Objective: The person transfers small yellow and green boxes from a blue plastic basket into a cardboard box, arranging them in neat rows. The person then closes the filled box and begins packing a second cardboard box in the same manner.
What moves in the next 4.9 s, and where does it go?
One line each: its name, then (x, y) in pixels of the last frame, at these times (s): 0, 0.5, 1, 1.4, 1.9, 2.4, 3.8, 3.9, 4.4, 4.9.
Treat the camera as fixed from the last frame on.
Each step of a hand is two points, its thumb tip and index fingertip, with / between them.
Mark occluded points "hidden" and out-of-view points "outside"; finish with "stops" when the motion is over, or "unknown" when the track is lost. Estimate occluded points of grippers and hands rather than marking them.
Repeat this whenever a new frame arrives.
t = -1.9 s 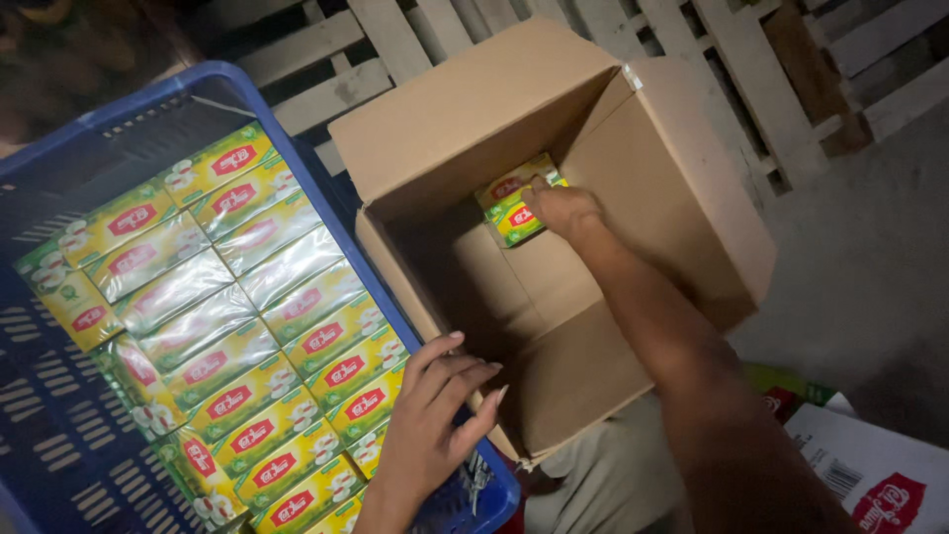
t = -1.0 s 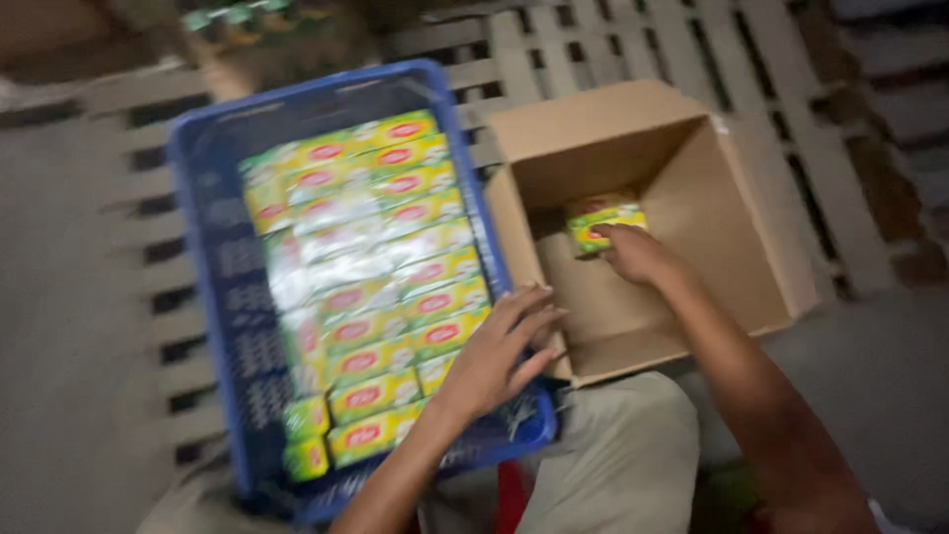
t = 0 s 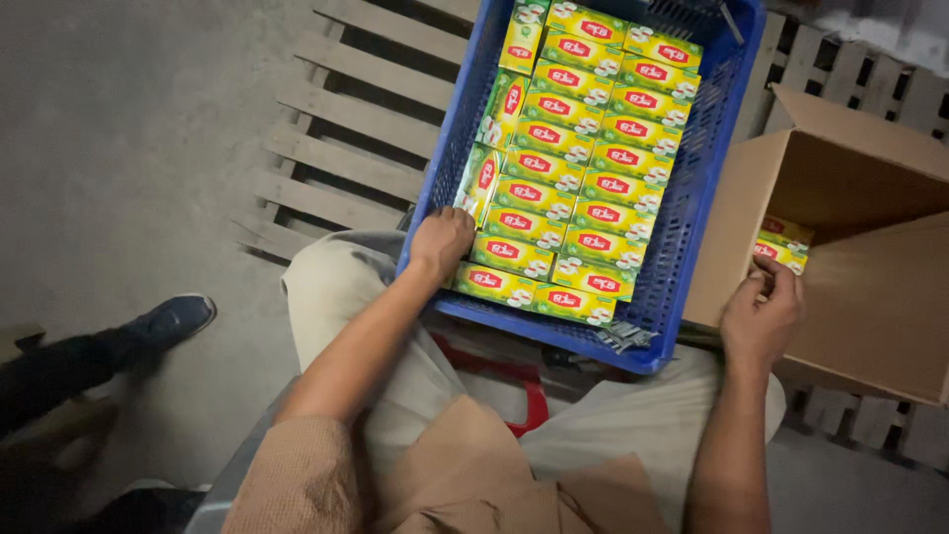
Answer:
small yellow and green box: (465, 239) (463, 239) (573, 227) (742, 285) (848, 266) (759, 284) (766, 281) stops
left hand: (460, 227)/(464, 224) (457, 225)/(468, 216) (550, 230)/(556, 169) (686, 299)/(717, 236) (799, 319)/(822, 295) (786, 337)/(798, 313) (759, 332)/(793, 310) (736, 321)/(769, 297) (445, 271)/(465, 238) (460, 239)/(459, 239)
right hand: (761, 280)/(758, 257) (767, 279)/(762, 260) (783, 278)/(797, 250) (726, 329)/(769, 259) (841, 302)/(881, 256) (786, 301)/(773, 264) (796, 277)/(781, 261) (815, 246)/(811, 226) (684, 288)/(673, 269) (648, 316)/(640, 301)

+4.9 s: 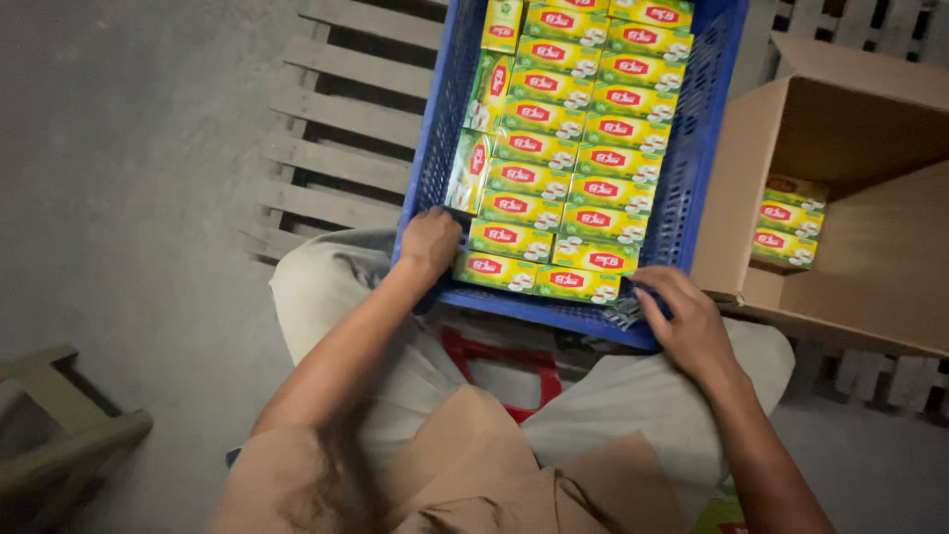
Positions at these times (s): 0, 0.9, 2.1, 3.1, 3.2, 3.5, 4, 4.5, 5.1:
small yellow and green box: (442, 261) (691, 241) (776, 273) stops
left hand: (451, 232)/(451, 233) (643, 255)/(661, 193) (758, 320)/(786, 289) (753, 313)/(792, 293) (747, 312)/(790, 291) (618, 304)/(635, 286) (480, 245)/(463, 230) (500, 254)/(467, 230) (504, 231)/(472, 209)
right hand: (638, 294)/(628, 280) (671, 287)/(692, 225) (793, 275)/(772, 258) (803, 287)/(773, 270) (795, 265)/(784, 256) (868, 166)/(873, 146) (618, 270)/(615, 255) stops

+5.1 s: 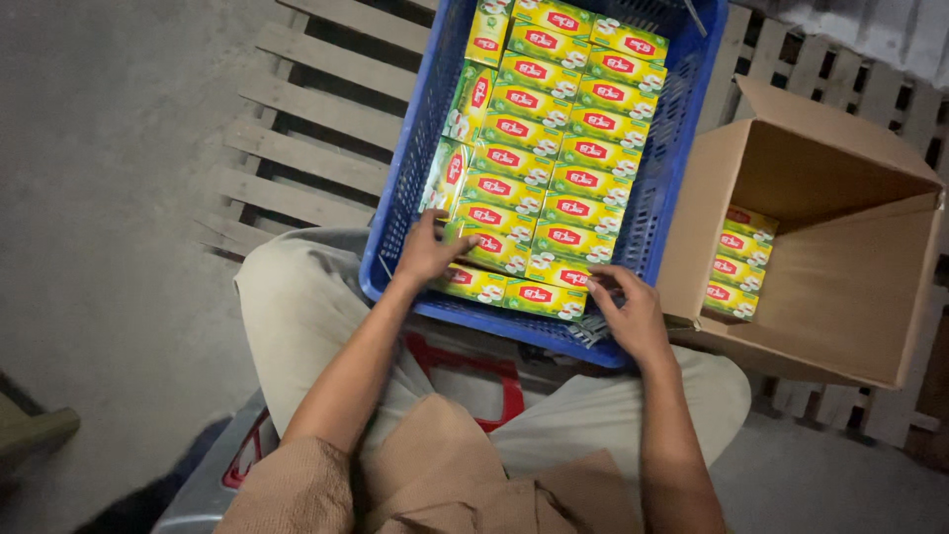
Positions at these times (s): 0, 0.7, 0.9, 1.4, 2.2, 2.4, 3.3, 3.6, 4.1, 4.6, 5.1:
small yellow and green box: (492, 248) (724, 239) (831, 241) (766, 303) (724, 321) (719, 322) (739, 314) stops
left hand: (477, 242)/(446, 217) (679, 225)/(648, 177) (763, 228)/(731, 177) (760, 291)/(778, 260) (745, 282)/(766, 263) (746, 282)/(766, 263) (724, 284)/(756, 262) (726, 283)/(761, 258) (728, 282)/(766, 254) (745, 287)/(768, 252) (476, 239)/(474, 193)
right hand: (590, 284)/(589, 271) (687, 290)/(728, 218) (784, 282)/(823, 222) (766, 339)/(761, 294) (732, 336)/(711, 321) (719, 352)/(709, 320) (722, 310)/(684, 272) (741, 272)/(705, 242) (749, 232)/(719, 219) (760, 234)/(750, 224) (687, 263)/(708, 242)

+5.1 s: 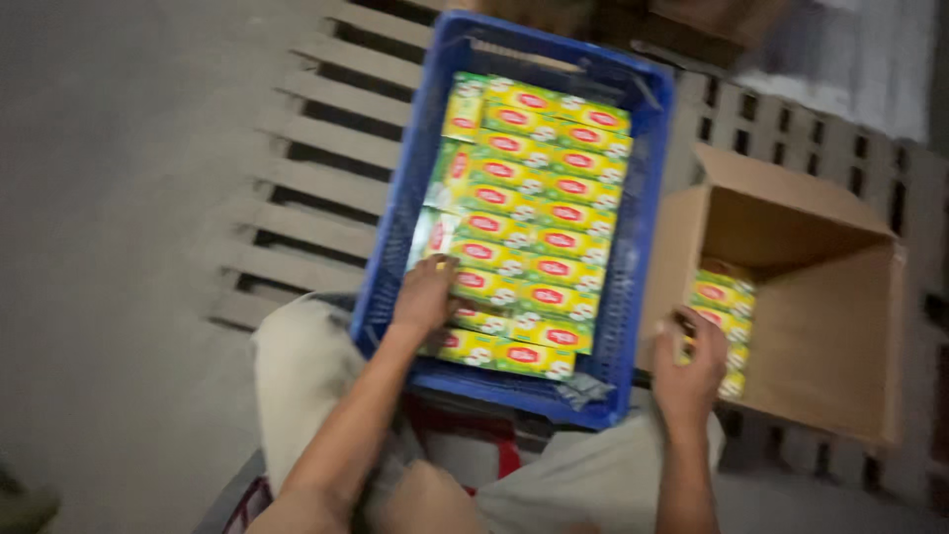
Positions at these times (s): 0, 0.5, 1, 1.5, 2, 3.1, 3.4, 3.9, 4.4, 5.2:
small yellow and green box: (482, 283) (481, 283) (485, 285) (678, 328) (791, 294) (693, 259) (674, 257) (656, 255) (660, 256) hidden
left hand: (461, 306)/(458, 262) (464, 301)/(458, 262) (464, 307)/(468, 261) (637, 347)/(670, 285) (722, 320)/(720, 273) (720, 336)/(721, 290) (716, 336)/(720, 290) (712, 336)/(714, 291) (710, 332)/(712, 289) (438, 318)/(443, 285)
right hand: (663, 329)/(680, 308) (666, 316)/(679, 302) (672, 322)/(685, 305) (672, 373)/(703, 310) (788, 334)/(809, 280) (685, 271)/(674, 249) (671, 275)/(661, 254) (660, 276)/(658, 269) (664, 278)/(662, 272) (695, 319)/(691, 300)

